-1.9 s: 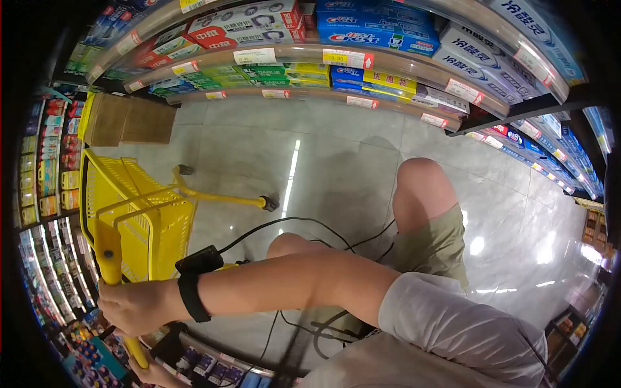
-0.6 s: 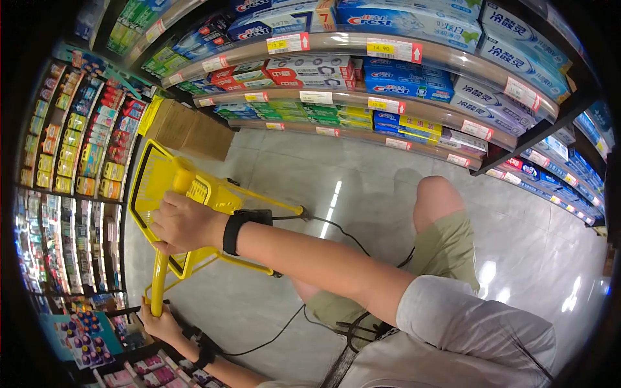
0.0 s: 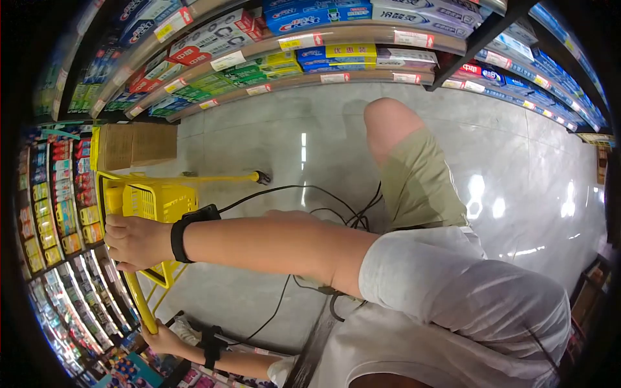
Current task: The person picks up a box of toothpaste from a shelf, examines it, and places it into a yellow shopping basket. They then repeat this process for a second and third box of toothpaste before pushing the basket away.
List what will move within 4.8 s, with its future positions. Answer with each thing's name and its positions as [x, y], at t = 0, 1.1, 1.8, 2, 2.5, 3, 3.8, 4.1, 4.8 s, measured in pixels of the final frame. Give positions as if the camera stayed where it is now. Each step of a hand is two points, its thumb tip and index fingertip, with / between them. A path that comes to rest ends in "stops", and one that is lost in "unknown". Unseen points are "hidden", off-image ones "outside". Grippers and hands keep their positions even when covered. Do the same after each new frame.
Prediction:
white and purple toothpaste box: [424, 12] [424, 12] [421, 15] [423, 13] [318, 81] [310, 104] [308, 114] stops
left hand: [154, 321]/[141, 320] [323, 83]/[316, 63] [375, 14]/outside [379, 18]/outside [287, 106]/[277, 109] [286, 124]/[276, 126] [283, 134]/[271, 136] [286, 137]/[274, 139] [292, 140]/[279, 143]
right hand: [124, 270]/[121, 251] [466, 40]/[477, 31] [454, 26]/[478, 20] [460, 25]/[479, 23] [339, 55]/[357, 44] [333, 68]/[338, 71] [335, 73]/[335, 83] stops

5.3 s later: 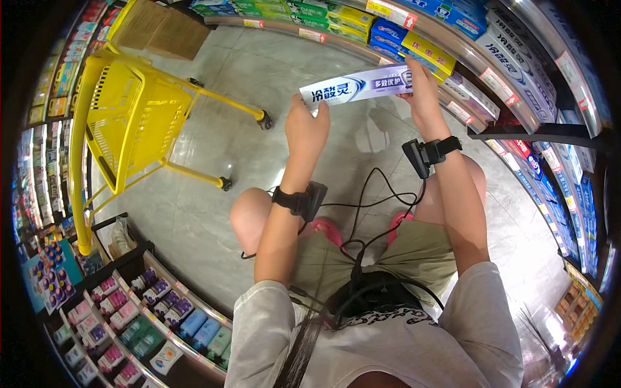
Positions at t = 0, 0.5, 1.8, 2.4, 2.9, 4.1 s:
white and purple toothpaste box: [356, 86] [362, 82] [358, 79] [353, 79] [351, 79] [330, 89]
left hand: [323, 103]/[303, 97] [324, 100]/[303, 95] [316, 96]/[297, 93] [313, 94]/[289, 92] [301, 93]/[288, 87] [268, 81]/[270, 84]
right hand: [408, 57]/[402, 65] [418, 56]/[407, 58] [413, 66]/[404, 57] [404, 70]/[397, 61] [407, 64]/[401, 61] [380, 66]/[371, 80]

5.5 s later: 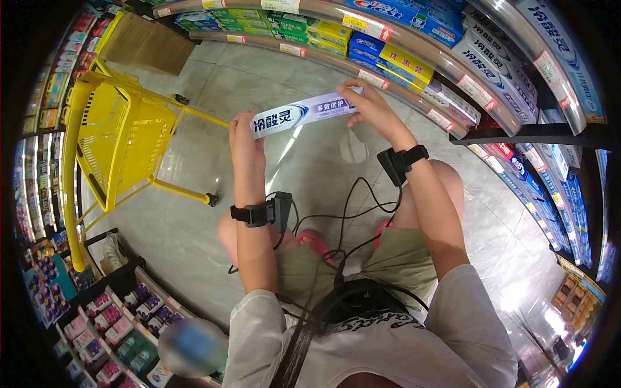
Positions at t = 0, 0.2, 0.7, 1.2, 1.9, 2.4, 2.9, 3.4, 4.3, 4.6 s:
left hand: [249, 112]/[248, 111] [250, 113]/[250, 111] [249, 114]/[246, 109] [246, 117]/[235, 96] [244, 103]/[268, 108] [255, 107]/[265, 112] [255, 113]/[259, 111] [266, 106]/[266, 110] [264, 111]/[261, 106] [260, 109]/[253, 103]
right hand: [340, 88]/[344, 86] [339, 88]/[341, 91] [346, 82]/[339, 87] [334, 96]/[336, 103] [346, 80]/[346, 74] [349, 77]/[351, 81] [351, 84]/[343, 106] [358, 82]/[351, 87] [349, 88]/[346, 96] [360, 81]/[351, 87]

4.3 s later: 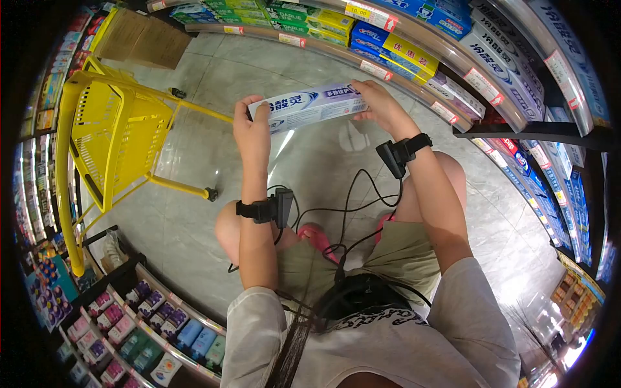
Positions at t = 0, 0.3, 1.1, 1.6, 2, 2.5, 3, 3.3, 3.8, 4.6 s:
white and purple toothpaste box: [309, 107] [309, 99] [314, 93] [317, 96] [319, 99] [321, 100] [319, 110] [314, 115] [300, 119] [284, 122]
left hand: [263, 104]/[259, 98] [259, 101]/[251, 96] [245, 99]/[263, 99] [249, 105]/[260, 100] [251, 107]/[262, 101] [255, 106]/[263, 102] [258, 109]/[266, 106] [258, 110]/[264, 112] [251, 111]/[247, 117] [266, 112]/[259, 108]
right hand: [352, 80]/[349, 88] [363, 72]/[354, 78] [376, 61]/[366, 61] [375, 68]/[364, 62] [374, 74]/[362, 72] [376, 69]/[366, 70] [364, 71]/[359, 82] [357, 75]/[355, 91] [342, 82]/[342, 92] [303, 141]/[302, 111]

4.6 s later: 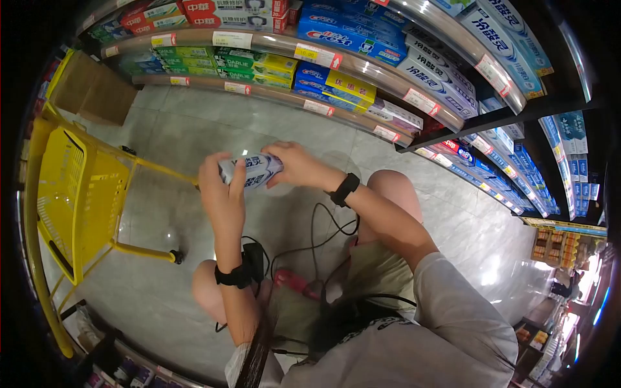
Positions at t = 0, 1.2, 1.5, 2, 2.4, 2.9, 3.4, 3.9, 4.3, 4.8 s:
white and purple toothpaste box: [249, 170] [442, 73] [443, 75] [452, 85] stops
left hand: [238, 160]/[228, 158] [219, 164]/[219, 162] [244, 154]/[243, 153] [248, 147]/[247, 144] [248, 149]/[247, 145] [253, 147]/[254, 144] [246, 131]/[246, 131] [284, 66]/[284, 60] outside [525, 32]/[530, 14]
right hand: [269, 186]/[264, 157] [454, 83]/[471, 66] [455, 85]/[467, 65] [428, 79]/[427, 62] [358, 52]/[359, 31] [357, 59]/[356, 32] [358, 63]/[358, 33] [359, 57]/[358, 38] stops

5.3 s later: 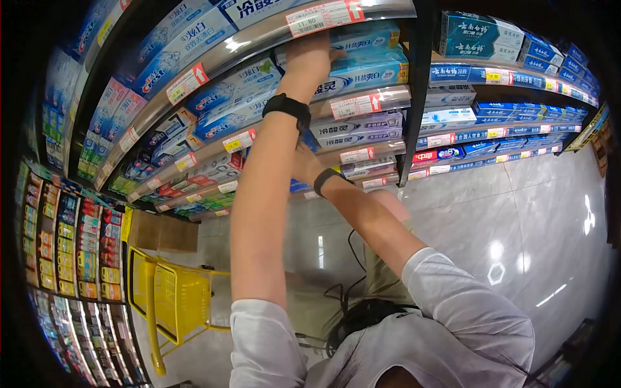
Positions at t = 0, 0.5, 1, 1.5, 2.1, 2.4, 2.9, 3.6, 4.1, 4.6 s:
left hand: [346, 54]/[326, 24] [346, 61]/[332, 34] [346, 76]/[328, 32] stops
right hand: [284, 158]/[279, 151] [289, 164]/[281, 152] [294, 162]/[283, 147] [314, 141]/[309, 131] stops

